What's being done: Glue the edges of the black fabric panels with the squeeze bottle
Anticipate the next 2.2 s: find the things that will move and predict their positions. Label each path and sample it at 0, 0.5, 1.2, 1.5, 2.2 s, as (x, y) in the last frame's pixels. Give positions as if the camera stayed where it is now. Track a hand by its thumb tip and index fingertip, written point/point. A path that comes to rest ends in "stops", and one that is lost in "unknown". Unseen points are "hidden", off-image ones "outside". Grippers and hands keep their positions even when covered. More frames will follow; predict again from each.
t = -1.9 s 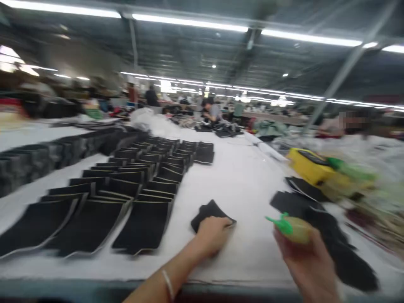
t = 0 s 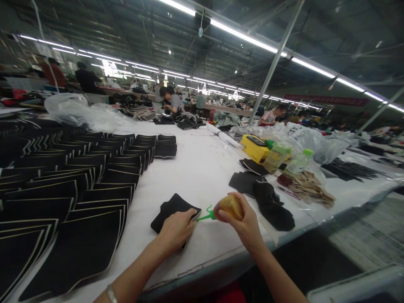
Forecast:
glue squeeze bottle with green nozzle: (228, 208) (228, 212) (225, 226) (228, 223) (229, 217)
right hand: (221, 210)/(229, 196) (222, 215)/(229, 201) (221, 231)/(226, 210) (224, 229)/(229, 209) (226, 221)/(231, 203)

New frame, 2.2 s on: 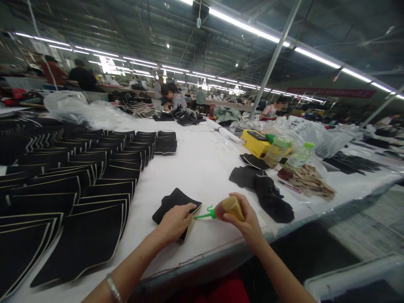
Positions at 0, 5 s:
glue squeeze bottle with green nozzle: (228, 210) outside
right hand: (225, 213)/(230, 196) outside

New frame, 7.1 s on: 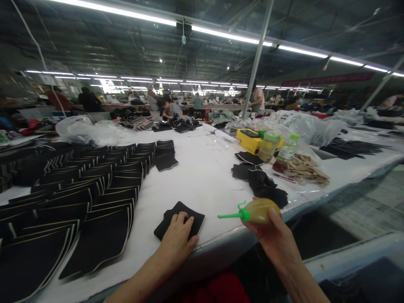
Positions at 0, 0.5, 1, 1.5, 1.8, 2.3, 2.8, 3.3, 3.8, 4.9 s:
glue squeeze bottle with green nozzle: (260, 211) (254, 211) (251, 211) (240, 212) (224, 213) (220, 212) (224, 206) (223, 209) (218, 224) (220, 224)
left hand: (194, 235)/(195, 221) (189, 238)/(192, 232) (189, 240)/(192, 231) (187, 220)/(192, 225) (189, 218)/(194, 222) (191, 219)/(196, 218) (190, 221)/(197, 216) (190, 221)/(197, 215) stops
right hand: (267, 207)/(257, 199) (256, 211)/(255, 199) (251, 211)/(252, 199) (235, 217)/(244, 196) (215, 221)/(224, 195) (212, 218)/(219, 195) (216, 213)/(224, 193) (216, 215)/(224, 196) (213, 228)/(218, 205) (215, 231)/(220, 207)

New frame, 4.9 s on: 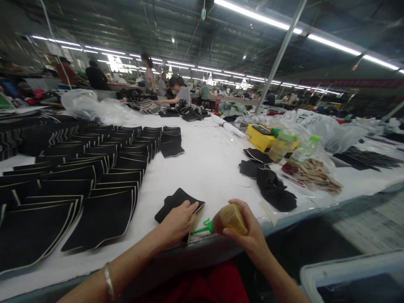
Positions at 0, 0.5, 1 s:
glue squeeze bottle with green nozzle: (229, 221) (233, 214) (234, 207)
right hand: (224, 227)/(230, 203) (227, 219)/(234, 198) (228, 212)/(238, 193)

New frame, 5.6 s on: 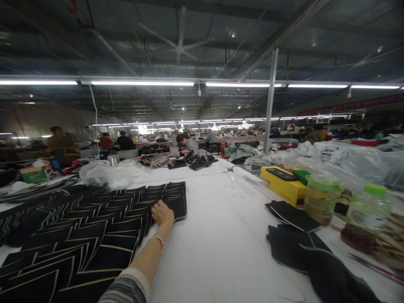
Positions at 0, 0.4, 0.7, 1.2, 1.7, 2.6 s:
black fabric panel: (287, 246) (287, 246) (289, 247) (277, 238) (242, 219) (235, 262)
crumpled black cloth: (344, 279) (344, 279) (344, 279) (336, 291) (275, 248) outside
left hand: (168, 209)/(164, 205) (192, 208)/(189, 204) (293, 277)/(284, 238) (285, 249)/(288, 251) (240, 228)/(242, 223) (235, 233)/(231, 221)

